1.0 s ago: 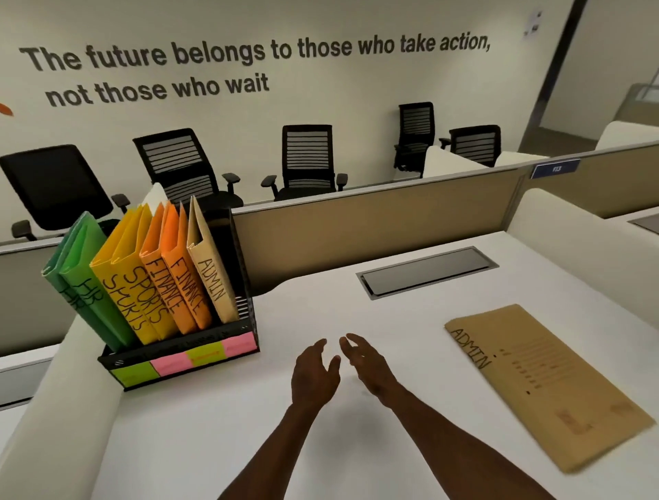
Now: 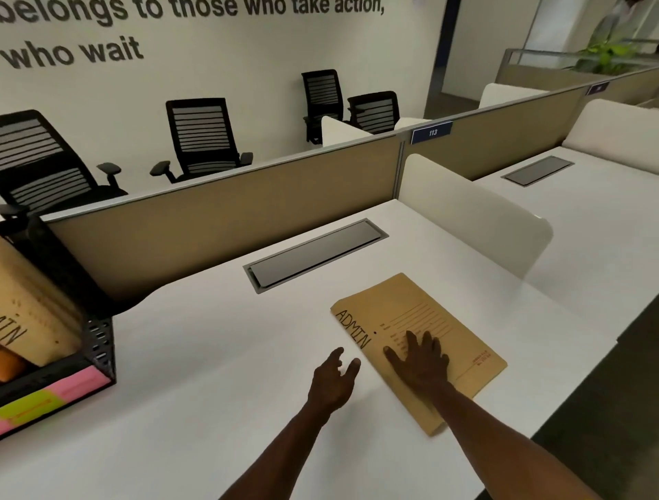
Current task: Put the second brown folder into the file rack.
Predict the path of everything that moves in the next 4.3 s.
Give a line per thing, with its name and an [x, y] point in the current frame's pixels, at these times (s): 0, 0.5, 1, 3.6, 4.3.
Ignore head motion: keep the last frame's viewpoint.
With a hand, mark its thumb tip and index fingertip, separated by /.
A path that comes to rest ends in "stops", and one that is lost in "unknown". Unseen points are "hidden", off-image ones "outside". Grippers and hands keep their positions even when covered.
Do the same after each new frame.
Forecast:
brown folder labeled ADMIN: [417, 348] [393, 361] [382, 372] outside outside
left hand: [358, 359]/[342, 348] [343, 360]/[332, 367] [351, 367]/[341, 363] [27, 351]/outside outside
right hand: [387, 349]/[410, 333] [390, 341]/[422, 323] [384, 341]/[417, 334] outside outside

